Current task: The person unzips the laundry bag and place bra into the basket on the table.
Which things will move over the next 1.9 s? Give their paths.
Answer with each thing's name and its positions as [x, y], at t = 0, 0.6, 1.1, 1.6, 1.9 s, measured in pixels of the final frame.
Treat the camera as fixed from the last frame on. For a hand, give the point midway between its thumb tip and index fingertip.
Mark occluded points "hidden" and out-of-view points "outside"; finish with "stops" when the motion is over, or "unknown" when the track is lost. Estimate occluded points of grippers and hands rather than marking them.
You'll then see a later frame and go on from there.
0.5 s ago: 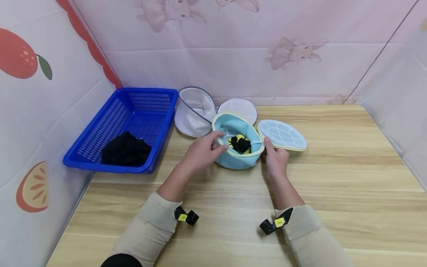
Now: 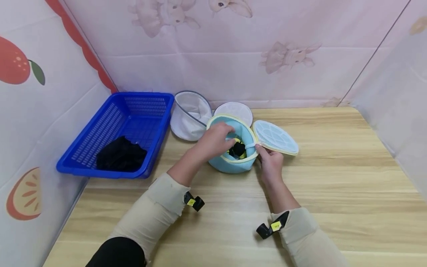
yellow and black bra: [238, 149] [236, 148] [238, 148] [231, 130] [222, 115]
left hand: [231, 138] [228, 153] [233, 149] [229, 132] [226, 114]

